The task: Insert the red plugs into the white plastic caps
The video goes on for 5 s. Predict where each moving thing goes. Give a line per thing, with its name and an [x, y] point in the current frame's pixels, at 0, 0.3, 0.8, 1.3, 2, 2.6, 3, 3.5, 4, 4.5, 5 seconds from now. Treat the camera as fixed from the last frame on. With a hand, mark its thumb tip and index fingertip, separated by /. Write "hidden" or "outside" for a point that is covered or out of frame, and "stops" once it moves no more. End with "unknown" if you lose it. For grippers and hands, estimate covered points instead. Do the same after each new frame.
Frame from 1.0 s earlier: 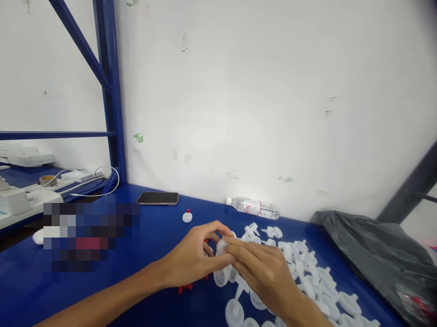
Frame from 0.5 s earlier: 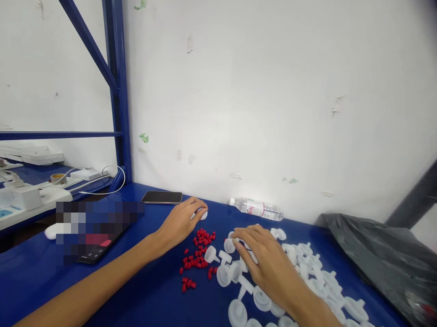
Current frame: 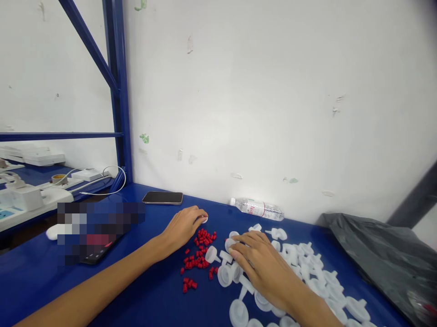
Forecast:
white plastic cap: hidden hidden hidden [236, 238] [235, 240] [238, 235] [232, 245] [205, 206] [181, 212] stops
white plastic cap: [231, 243] [231, 243] [231, 243] [231, 243] [231, 243] [231, 243] [231, 243] [231, 243] [231, 243] [241, 234] [243, 239]
small red plug: hidden hidden hidden hidden [227, 237] [230, 236] hidden hidden hidden hidden [180, 209]
left hand: [206, 216]/[208, 219] [203, 216]/[206, 219] [203, 226]/[205, 230] [206, 221]/[207, 225] [228, 235]/[229, 239] [231, 238]/[232, 226] [236, 253]/[240, 250] [211, 202]/[210, 205] [185, 207]/[177, 219] [197, 214]/[197, 220] [197, 230]/[201, 234]
right hand: [236, 249]/[228, 254] [237, 248]/[228, 250] [241, 246]/[231, 248] [240, 246]/[231, 222] [234, 248]/[235, 237] [239, 245]/[235, 224] [235, 252]/[228, 234] [241, 242]/[231, 228] [239, 247]/[231, 237] [241, 239]/[242, 232] [241, 240]/[235, 228]

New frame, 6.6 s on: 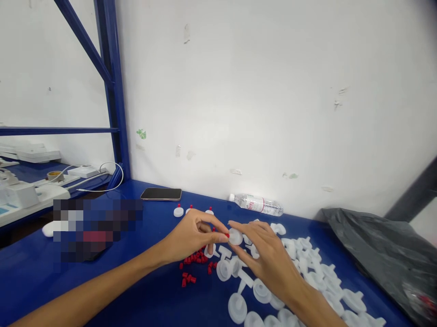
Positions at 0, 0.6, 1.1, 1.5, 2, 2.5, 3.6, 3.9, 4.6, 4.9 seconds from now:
white plastic cap: [235, 236] [229, 250] [234, 240] [238, 234] [236, 223] stops
white plastic cap: hidden hidden hidden hidden hidden [245, 237] [231, 235] [231, 236] [234, 233] [234, 237]
small red plug: [227, 235] [233, 234] [237, 232] [240, 231] [238, 217] stops
left hand: [231, 239]/[228, 236] [232, 268]/[241, 247] [233, 258]/[237, 237] [220, 217]/[223, 219] [198, 216]/[205, 219] [202, 224]/[204, 228] [219, 228]/[222, 229] [224, 225]/[225, 230] [226, 226]/[225, 228] [225, 240]/[233, 221]
right hand: [236, 243]/[229, 224] [233, 252]/[223, 244] [233, 251]/[223, 241] [243, 234]/[238, 233] [237, 214]/[234, 210] [247, 236]/[246, 236] [237, 243]/[230, 229] [237, 244]/[229, 230] [241, 242]/[235, 229] [239, 249]/[234, 240]

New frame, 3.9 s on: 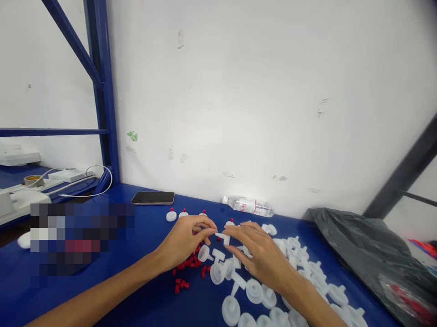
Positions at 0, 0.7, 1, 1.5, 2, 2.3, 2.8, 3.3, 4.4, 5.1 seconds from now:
white plastic cap: [225, 239] [228, 236] [228, 240] [224, 249] [223, 245] [197, 214] [193, 224] hidden [186, 237] hidden
small red plug: [215, 233] [219, 231] [220, 240] [218, 252] [220, 248] hidden hidden hidden [187, 229] hidden
left hand: [218, 228]/[218, 234] [220, 230]/[219, 231] [219, 243]/[227, 224] [224, 258]/[234, 245] [224, 255]/[232, 243] [203, 216]/[205, 213] [196, 216]/[197, 221] [195, 222]/[199, 224] [191, 213]/[195, 216] [216, 244]/[227, 243]
right hand: [230, 247]/[223, 234] [234, 245]/[229, 232] [233, 251]/[228, 244] [230, 253]/[224, 243] [228, 253]/[221, 244] [242, 228]/[236, 226] [241, 233]/[235, 234] [244, 233]/[232, 228] [238, 235]/[230, 232] [238, 237]/[229, 231]

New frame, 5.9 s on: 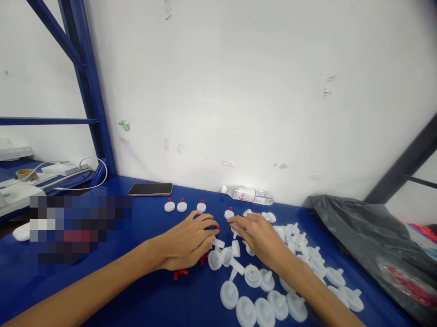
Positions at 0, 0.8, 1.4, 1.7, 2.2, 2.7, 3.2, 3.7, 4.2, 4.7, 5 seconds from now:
white plastic cap: hidden hidden hidden hidden hidden hidden hidden hidden hidden [188, 227] [182, 219]
white plastic cap: [236, 230] [232, 225] [232, 227] [231, 226] [230, 227] [228, 231] [228, 230] [227, 237] [227, 229] [237, 219] [231, 221]
left hand: [215, 239]/[225, 237] [209, 228]/[222, 226] [206, 230]/[209, 238] [206, 229]/[207, 234] [211, 225]/[212, 226] [217, 230]/[216, 229] [217, 232]/[212, 243] [212, 235]/[207, 249] [211, 227]/[207, 239] [191, 220]/[183, 222] [185, 211]/[179, 212]
right hand: [236, 225]/[228, 222] [234, 231]/[227, 217] [234, 233]/[227, 218] [233, 232]/[227, 218] [231, 234]/[224, 219] [228, 237]/[223, 221] [229, 239]/[220, 218] [225, 247]/[217, 221] [224, 241]/[217, 217] [236, 222]/[236, 215] [231, 231]/[236, 232]

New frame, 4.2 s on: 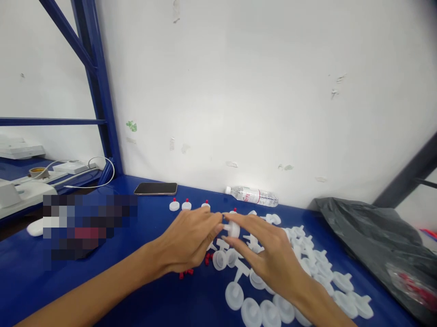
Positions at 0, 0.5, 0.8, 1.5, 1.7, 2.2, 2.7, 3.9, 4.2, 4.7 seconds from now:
white plastic cap: hidden [193, 225] [187, 218] hidden hidden hidden hidden [185, 214] stops
white plastic cap: [233, 229] [242, 219] [236, 221] [223, 225] [220, 220] stops
white plastic cap: hidden hidden hidden hidden hidden [228, 235] [237, 232] stops
left hand: [216, 227]/[213, 238] [195, 219]/[188, 221] [190, 210]/[183, 211] [199, 218]/[193, 224] [197, 219]/[193, 225] [194, 231]/[191, 235] [194, 229]/[192, 235] [222, 234]/[223, 234] [224, 241]/[221, 236] [225, 243]/[231, 213]
right hand: [229, 240]/[223, 217] [240, 223]/[240, 215] [236, 232]/[240, 233] [237, 227]/[234, 235] [237, 230]/[232, 234] [237, 240]/[227, 234] [237, 235]/[239, 235] [229, 245]/[232, 229] [231, 241]/[228, 226] [236, 239]/[227, 225]

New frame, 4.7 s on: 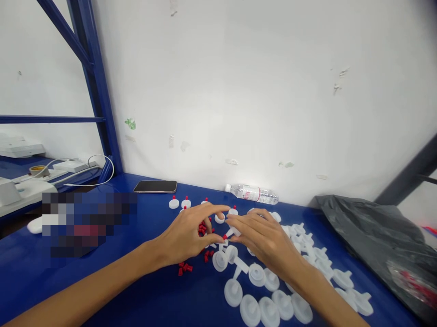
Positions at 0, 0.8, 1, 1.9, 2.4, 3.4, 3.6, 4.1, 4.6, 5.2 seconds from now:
white plastic cap: [234, 231] [234, 240] [232, 234] hidden hidden hidden hidden hidden hidden hidden
white plastic cap: hidden hidden hidden [232, 238] [225, 236] [230, 227] [231, 226] [232, 228] [231, 239] [229, 239]
small red plug: hidden hidden hidden hidden hidden [218, 223] [220, 223] [223, 231] [222, 243] [221, 244]
left hand: [225, 241]/[231, 211] [227, 252]/[232, 223] [226, 245]/[231, 220] [200, 228]/[201, 234] [202, 228]/[200, 234] [217, 222]/[222, 225] [217, 223]/[222, 225] [228, 237]/[228, 222] [225, 250]/[235, 220] [226, 249]/[234, 220]
right hand: [236, 237]/[227, 223] [231, 247]/[227, 230] [229, 241]/[224, 226] [234, 231]/[229, 226] [228, 242]/[224, 251] [231, 234]/[232, 222] [231, 235]/[233, 222] [232, 236]/[226, 215] [229, 248]/[222, 229] [229, 247]/[219, 231]

